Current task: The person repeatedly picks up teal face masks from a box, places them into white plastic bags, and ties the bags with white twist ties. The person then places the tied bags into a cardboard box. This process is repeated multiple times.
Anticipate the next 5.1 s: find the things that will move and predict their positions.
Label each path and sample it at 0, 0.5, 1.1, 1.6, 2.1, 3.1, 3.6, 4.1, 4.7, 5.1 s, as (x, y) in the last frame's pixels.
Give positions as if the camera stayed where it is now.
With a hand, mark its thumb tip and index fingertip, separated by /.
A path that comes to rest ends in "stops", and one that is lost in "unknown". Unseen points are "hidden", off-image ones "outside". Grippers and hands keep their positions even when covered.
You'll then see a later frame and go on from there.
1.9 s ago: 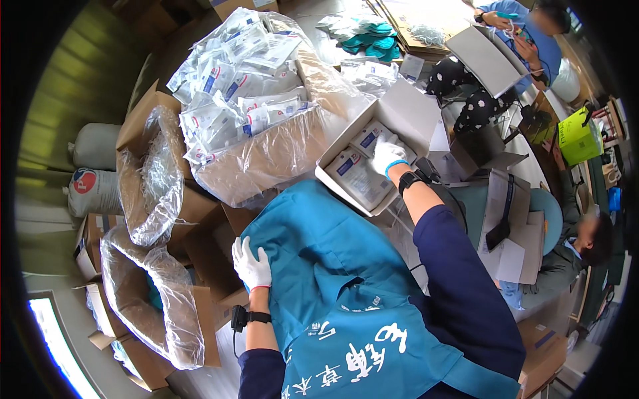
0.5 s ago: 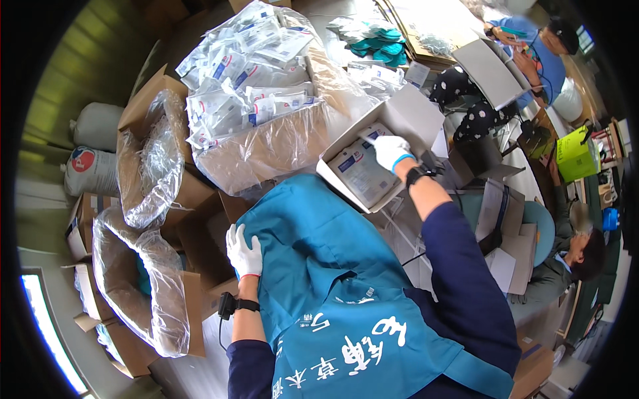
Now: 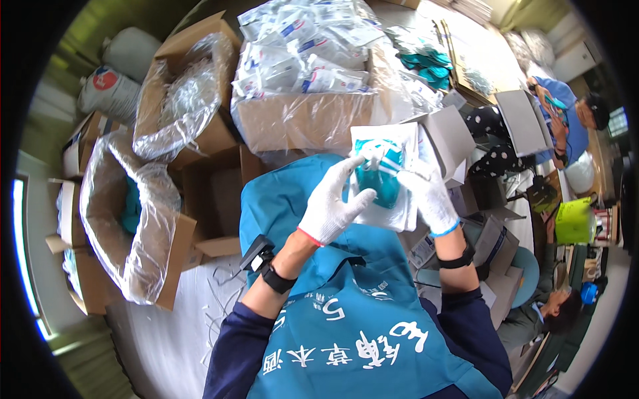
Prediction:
white plastic mask bag: (384, 174) (304, 204) (318, 242) (258, 230) (297, 222) (305, 219) hidden hidden hidden (298, 45)
white plastic mask bag: (387, 190) (319, 231) (310, 241) (301, 251) (301, 251) (301, 251) (301, 251) (301, 251) (310, 231) (310, 244)
teal face mask: (378, 175) hidden hidden hidden (281, 209) (247, 209) (202, 244) (245, 282) (298, 282) (275, 265)
teal face mask: hidden (320, 227) (314, 236) (308, 246) (308, 246) (308, 246) (308, 246) (308, 246) hidden hidden
left hand: (370, 196)/(357, 159) (300, 206)/(301, 193) (310, 218)/(316, 214) (314, 225)/(315, 224) (249, 212)/(248, 212) (220, 201)/(226, 198) (176, 245)/(182, 238) (243, 241)/(243, 237) (308, 242)/(308, 235) (302, 223)/(301, 218)
right hand: (400, 174)/(390, 160) (335, 223)/(325, 227) (320, 206)/(321, 204) (299, 192)/(307, 191) (330, 197)/(309, 200) (332, 221)/(329, 215) (339, 48)/(348, 47) (321, 211)/(318, 203) (338, 229)/(333, 221) (311, 206)/(312, 202)

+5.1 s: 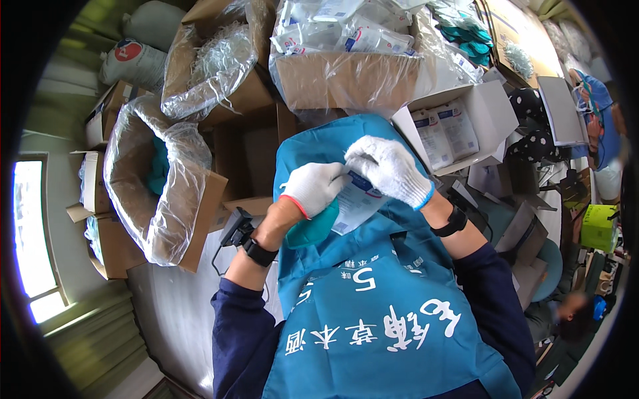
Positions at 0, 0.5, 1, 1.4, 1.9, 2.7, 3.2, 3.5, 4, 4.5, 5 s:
white plastic mask bag: (356, 202) (362, 182) (339, 169) (338, 162) (358, 145) (361, 45) (368, 45) stops
teal face mask: (312, 226) (336, 203) (323, 188) (299, 196) (273, 200) (273, 207) (285, 208) (276, 217) (307, 146) (304, 146) (311, 152)
teal face mask: hidden hidden (346, 158) (346, 165) (268, 134) (275, 147) (287, 145) (279, 175) (308, 141) (304, 140) (302, 151)
bunch of white mask straps: hidden hidden hidden hidden hidden hidden hidden hidden (322, 187) (348, 212) (328, 109)
left hand: (343, 182)/(341, 177) (346, 166)/(349, 165) (290, 138)/(296, 136) (283, 139)/(291, 137) (247, 151)/(252, 142) (251, 163)/(255, 158) (257, 155)/(266, 149) (215, 169)/(255, 157) (261, 154)/(294, 147) (298, 141)/(302, 138) (327, 154)/(328, 149)
right hand: (355, 164)/(356, 160) (345, 142)/(352, 146) (381, 147)/(364, 141) (371, 187)/(363, 166) (399, 158)/(386, 141) (369, 52)/(367, 47) (341, 102)/(331, 82) (315, 181)/(306, 168) (328, 160)/(323, 156) (347, 141)/(345, 158) (327, 101)/(328, 108)

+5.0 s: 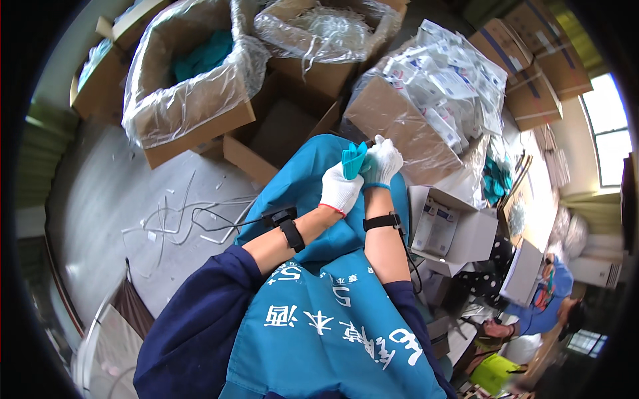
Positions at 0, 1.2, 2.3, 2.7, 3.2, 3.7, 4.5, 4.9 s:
teal face mask: (350, 163) (334, 157) (286, 173) (207, 46) hidden hidden hidden hidden
teal face mask: (356, 158) (338, 153) (288, 167) (208, 41) hidden hidden hidden hidden
bunch of white mask straps: (379, 143) (335, 212) (413, 156) (368, 197) (364, 200) (383, 197) (430, 210) (402, 204)
left hand: (360, 174)/(364, 171) (325, 129)/(323, 138) (284, 164)/(283, 164) (207, 68)/(210, 73) (294, 198)/(284, 180) (289, 189)/(280, 179) (413, 205)/(421, 187) (388, 226)/(379, 223)
right hand: (384, 138)/(380, 142) (353, 187)/(341, 196) (425, 152)/(419, 144) (369, 203)/(371, 205) (362, 204)/(366, 207) (382, 202)/(377, 203) (470, 191)/(458, 184) (404, 208)/(403, 205)

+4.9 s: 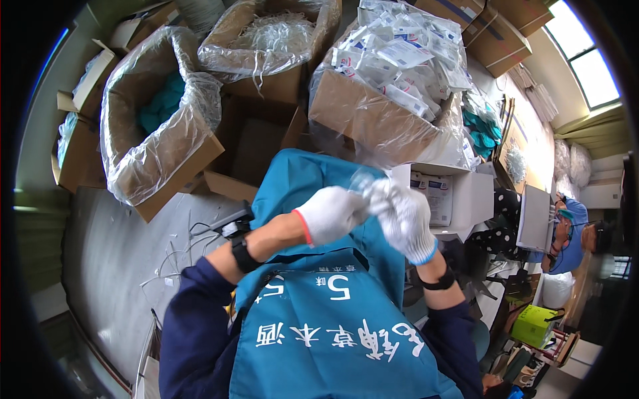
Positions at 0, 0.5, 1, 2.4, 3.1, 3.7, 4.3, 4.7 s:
bunch of white mask straps: (374, 192) (380, 321) (398, 226) (364, 314) (387, 206) (346, 211) (249, 29) hidden
left hand: (367, 217)/(359, 216) (329, 328)/(325, 318) (322, 163)/(331, 171) (328, 304)/(315, 300) (245, 130)/(245, 129) (332, 220)/(330, 203) (233, 24)/(249, 28) (283, 165)/(283, 170)
right hand: (376, 196)/(374, 193) (374, 331)/(383, 321) (445, 160)/(446, 187) (353, 311)/(372, 307) (383, 202)/(377, 212) (340, 204)/(331, 202) (374, 229)/(364, 229) (409, 230)/(401, 230)

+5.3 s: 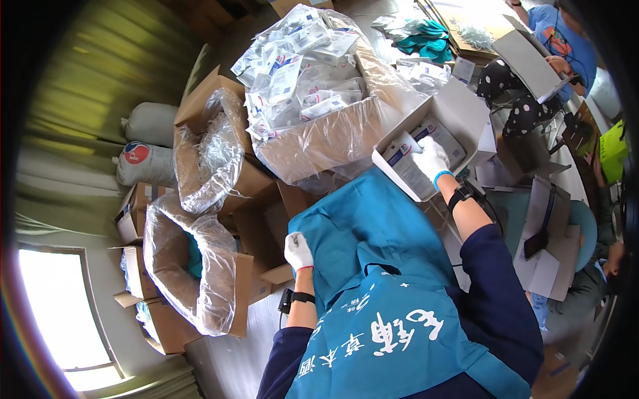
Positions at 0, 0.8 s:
white packet with mask: (409, 166) (364, 202)
left hand: (299, 235)/(301, 235) (350, 211)/(351, 200)
right hand: (414, 156)/(421, 149) (376, 210)/(379, 187)

